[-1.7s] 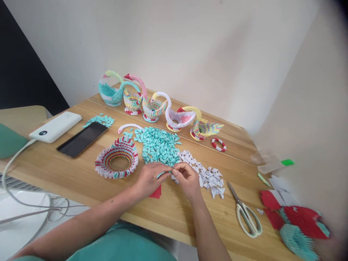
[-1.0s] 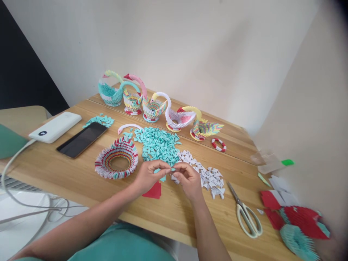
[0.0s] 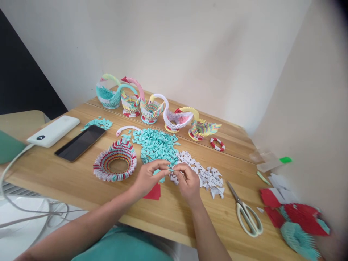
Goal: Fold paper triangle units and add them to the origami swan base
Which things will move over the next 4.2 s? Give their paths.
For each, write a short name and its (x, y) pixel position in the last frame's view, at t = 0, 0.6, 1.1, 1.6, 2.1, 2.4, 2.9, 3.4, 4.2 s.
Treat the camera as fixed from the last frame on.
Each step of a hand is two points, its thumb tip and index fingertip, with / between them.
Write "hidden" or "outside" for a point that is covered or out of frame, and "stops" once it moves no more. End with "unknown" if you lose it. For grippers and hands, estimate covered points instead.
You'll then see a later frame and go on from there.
left hand: (169, 171)/(170, 167) (167, 167)/(165, 172) (166, 163)/(160, 174) (170, 170)/(171, 170) (168, 168)/(166, 169) (169, 169)/(167, 169) (169, 172)/(168, 169) (170, 170)/(168, 171) (166, 170)/(167, 170)
right hand: (176, 170)/(173, 172) (172, 173)/(169, 173) (168, 172)/(166, 167) (170, 172)/(172, 171) (169, 171)/(169, 169) (171, 170)/(170, 168) (172, 169)/(170, 168) (174, 169)/(171, 169) (173, 176)/(168, 174)

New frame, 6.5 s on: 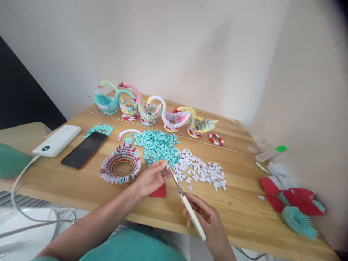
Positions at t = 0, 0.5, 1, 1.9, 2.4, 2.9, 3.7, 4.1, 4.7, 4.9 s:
cream-handled scissors: (188, 204) (188, 201) (186, 205) (185, 204) (185, 207) (185, 208) (185, 209) (184, 210) (180, 211) (181, 210)
right hand: (191, 206)/(183, 193) (192, 207)/(187, 192) (188, 211)/(183, 196) (191, 206)/(178, 200) (189, 207)/(180, 210) (190, 206)/(181, 207) (189, 207)/(181, 206) (188, 208)/(181, 209) (183, 212)/(172, 208) (186, 210)/(172, 211)

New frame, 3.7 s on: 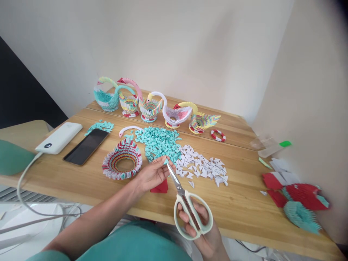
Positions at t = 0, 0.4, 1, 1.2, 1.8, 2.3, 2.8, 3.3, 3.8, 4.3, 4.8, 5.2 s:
teal paper triangle unit: (166, 162) (167, 162) (166, 162) (166, 162) (166, 162) (169, 166) (170, 162) (169, 162) (170, 164) (171, 165) (168, 181) (154, 187)
cream-handled scissors: (186, 204) (186, 205) (182, 206) (183, 205) (184, 205) (184, 205) (183, 197) (180, 197) (184, 199) (242, 183) (242, 188) (242, 188)
left hand: (167, 157)/(167, 159) (167, 157)/(167, 160) (167, 157)/(166, 159) (167, 157)/(166, 158) (168, 158)/(167, 160) (171, 161)/(170, 163) (170, 160)/(171, 160) (169, 158)/(168, 159) (170, 160)/(169, 161) (171, 161)/(169, 161) (172, 175)/(174, 168) (161, 177)/(165, 175)
right hand: (190, 202)/(183, 201) (190, 203)/(182, 204) (185, 207)/(174, 203) (188, 205)/(174, 206) (188, 203)/(179, 204) (186, 207)/(177, 195) (184, 204)/(181, 186) (180, 200)/(180, 186) (183, 200)/(176, 190) (246, 189)/(245, 181) (175, 181)/(169, 173) (161, 181)/(157, 185)

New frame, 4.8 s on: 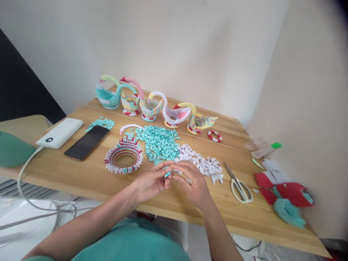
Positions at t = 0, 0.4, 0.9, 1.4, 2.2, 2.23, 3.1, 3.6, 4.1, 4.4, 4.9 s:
teal paper triangle unit: (167, 175) (155, 180) (155, 171) (156, 171) (155, 170) (154, 170) (128, 150) (127, 155) (135, 158) stops
striped origami swan base: (124, 155) (124, 155) (124, 155) (124, 155) (124, 155) (124, 155) (124, 155) (130, 154) (137, 155) stops
left hand: (171, 168)/(173, 163) (161, 170)/(165, 169) (151, 171)/(153, 174) (152, 173)/(158, 174) (155, 172)/(150, 176) (154, 172)/(150, 176) (106, 170)/(102, 146) (132, 173)/(123, 144) (142, 172)/(132, 147) stops
right hand: (174, 175)/(169, 166) (162, 174)/(157, 178) (160, 169)/(157, 172) (161, 171)/(156, 173) (157, 170)/(153, 168) (156, 169)/(153, 168) (128, 147)/(129, 150) (127, 153)/(128, 155) (136, 156)/(136, 159) (135, 157)/(136, 160) (133, 156)/(136, 160)

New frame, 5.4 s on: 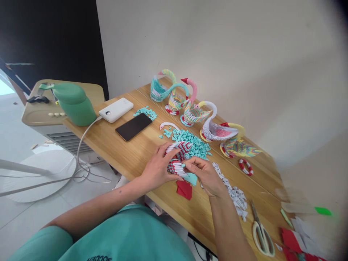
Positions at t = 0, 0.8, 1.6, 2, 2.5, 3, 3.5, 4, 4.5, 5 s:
left hand: (184, 180)/(180, 151) (183, 178)/(180, 149) (182, 178)/(179, 149) (183, 179)/(179, 149) (184, 179)/(180, 150) (183, 179)/(180, 151) (183, 179)/(180, 151) (182, 178)/(181, 151) (174, 168)/(174, 148) (162, 176)/(162, 145)
right hand: (186, 164)/(184, 166) (187, 162)/(183, 163) (187, 163)/(183, 163) (187, 164)/(183, 163) (188, 165)/(184, 165) (187, 165)/(184, 164) (186, 166)/(184, 166) (185, 165)/(182, 168) (175, 163)/(173, 162) (190, 174)/(189, 165)

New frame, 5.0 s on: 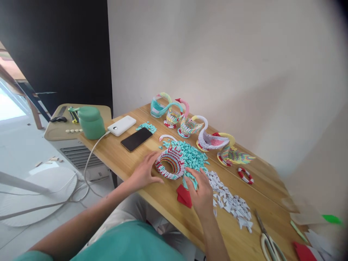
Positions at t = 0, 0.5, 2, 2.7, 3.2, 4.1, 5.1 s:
striped origami swan base: (171, 163) (171, 163) (198, 151) (191, 151) (191, 153) (189, 153) (184, 143)
left hand: (163, 183)/(161, 153) (165, 176)/(168, 170) (199, 159)/(188, 137) (195, 158)/(183, 138) (194, 160)/(183, 140) (190, 151)/(182, 143) (178, 138)/(184, 138)
right hand: (187, 177)/(185, 169) (171, 181)/(170, 174) (222, 162)/(212, 156) (207, 157)/(203, 159) (206, 159)/(202, 159) (199, 162)/(195, 160) (227, 162)/(222, 154)

